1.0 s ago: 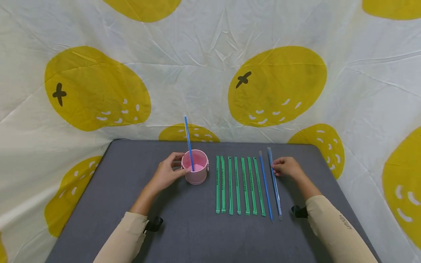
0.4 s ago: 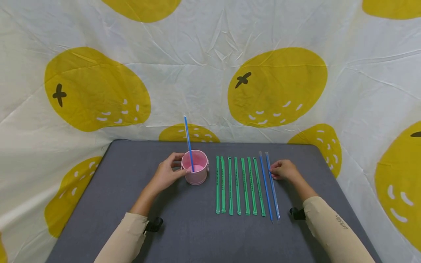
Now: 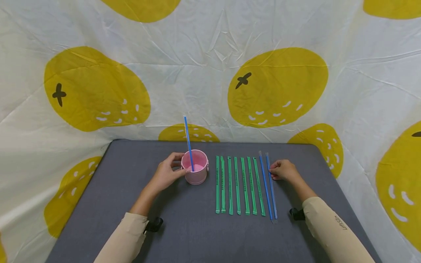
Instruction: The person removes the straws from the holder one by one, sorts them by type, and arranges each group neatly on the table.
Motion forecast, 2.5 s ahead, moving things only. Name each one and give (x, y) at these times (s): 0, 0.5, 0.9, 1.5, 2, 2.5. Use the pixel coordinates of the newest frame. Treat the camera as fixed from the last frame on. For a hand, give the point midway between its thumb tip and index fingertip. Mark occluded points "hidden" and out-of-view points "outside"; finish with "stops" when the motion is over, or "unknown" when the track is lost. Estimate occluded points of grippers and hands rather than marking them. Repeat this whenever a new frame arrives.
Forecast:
right hand: (275, 172) (275, 171) (275, 163) (249, 145) (220, 140) (199, 138)

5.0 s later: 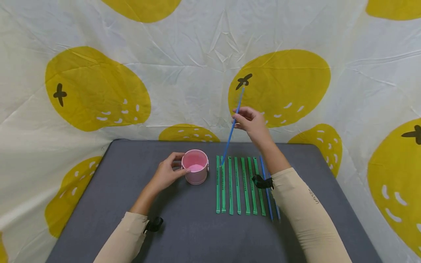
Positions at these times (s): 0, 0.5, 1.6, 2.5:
blue wrapped straw: (233, 126) (255, 136) (282, 169) (281, 184)
right hand: (237, 114) (261, 126) (284, 153) (284, 169)

